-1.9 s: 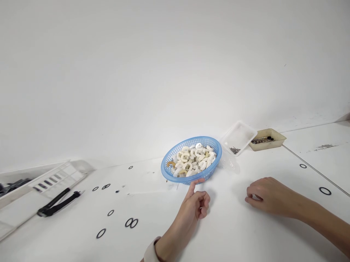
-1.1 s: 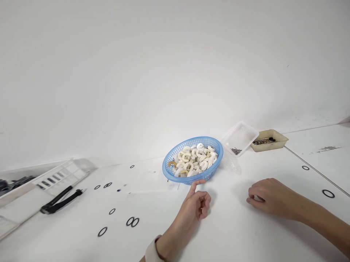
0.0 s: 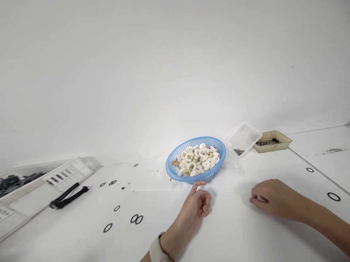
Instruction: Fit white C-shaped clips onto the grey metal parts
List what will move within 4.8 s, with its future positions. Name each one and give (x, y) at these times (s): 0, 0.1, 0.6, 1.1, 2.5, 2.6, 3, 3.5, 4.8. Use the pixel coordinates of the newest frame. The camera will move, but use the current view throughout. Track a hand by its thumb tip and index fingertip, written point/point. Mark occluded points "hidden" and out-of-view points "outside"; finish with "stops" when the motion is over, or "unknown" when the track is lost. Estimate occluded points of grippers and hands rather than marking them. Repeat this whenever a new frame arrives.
left hand: (208, 193)/(204, 184) (208, 194)/(204, 184) (211, 195)/(208, 183) (211, 194)/(207, 184) (209, 193)/(204, 185) (208, 193)/(203, 185) (208, 192)/(203, 185) (214, 203)/(213, 197) (154, 201)/(156, 179)

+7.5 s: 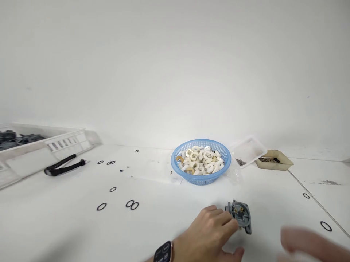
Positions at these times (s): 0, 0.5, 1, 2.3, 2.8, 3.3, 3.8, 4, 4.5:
grey metal carburetor body: (240, 215) (240, 214) (238, 215) (228, 219) (232, 219) (243, 214) (246, 213) (245, 213) (237, 213)
white C-shaped clip: hidden hidden hidden (211, 156) (239, 204) (235, 209) (236, 207) (236, 209) (237, 210)
left hand: (241, 250)/(230, 239) (241, 245)/(230, 234) (243, 250)/(232, 223) (228, 224)/(232, 207) (232, 227)/(232, 202) (234, 222)/(233, 200) (239, 216)/(239, 205) (239, 218)/(239, 206) (240, 224)/(237, 207)

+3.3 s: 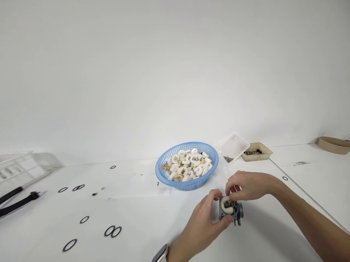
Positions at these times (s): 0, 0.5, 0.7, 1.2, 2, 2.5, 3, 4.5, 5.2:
small metal pin: hidden hidden hidden hidden (233, 186) (232, 195) (232, 196) hidden hidden
left hand: (227, 218)/(225, 197) (231, 211)/(230, 200) (231, 213)/(230, 202) (233, 218)/(228, 203) (233, 213)/(229, 203) (233, 212)/(230, 204) (235, 210)/(228, 205) stops
right hand: (233, 197)/(230, 202) (243, 169)/(241, 169) (240, 160)/(239, 161) unknown

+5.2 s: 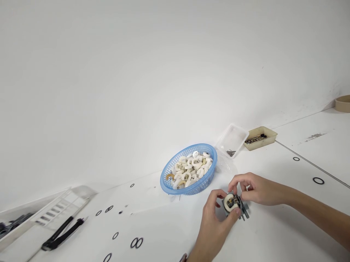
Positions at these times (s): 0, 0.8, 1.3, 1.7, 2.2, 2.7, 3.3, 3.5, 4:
grey metal carburetor body: (235, 206) (235, 205) (235, 205) (235, 205) (235, 205) (235, 205) (235, 203) (245, 166) (297, 137)
white C-shaped clip: (230, 203) (230, 202) (231, 202) (230, 203) (231, 203) (231, 203) (232, 200) (244, 163) (296, 136)
left hand: (236, 206)/(230, 202) (235, 206)/(229, 199) (235, 207)/(230, 199) (235, 207)/(230, 199) (235, 208)/(230, 200) (236, 208)/(230, 199) (214, 192)/(218, 193) (215, 195)/(220, 197) (225, 207)/(225, 204)
right hand: (245, 198)/(230, 196) (243, 209)/(227, 199) (243, 210)/(227, 200) (243, 210)/(228, 202) (242, 210)/(227, 202) (243, 209)/(228, 202) (237, 217)/(221, 195) (243, 171)/(238, 154) (291, 138)/(295, 131)

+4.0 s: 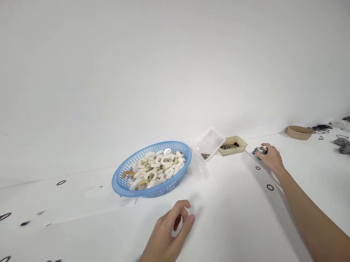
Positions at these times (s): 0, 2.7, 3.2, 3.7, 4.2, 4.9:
left hand: (191, 214)/(191, 211) (189, 220)/(192, 219) (189, 220)/(194, 217) (189, 220)/(192, 218) (188, 222)/(191, 220) (189, 225)/(189, 228)

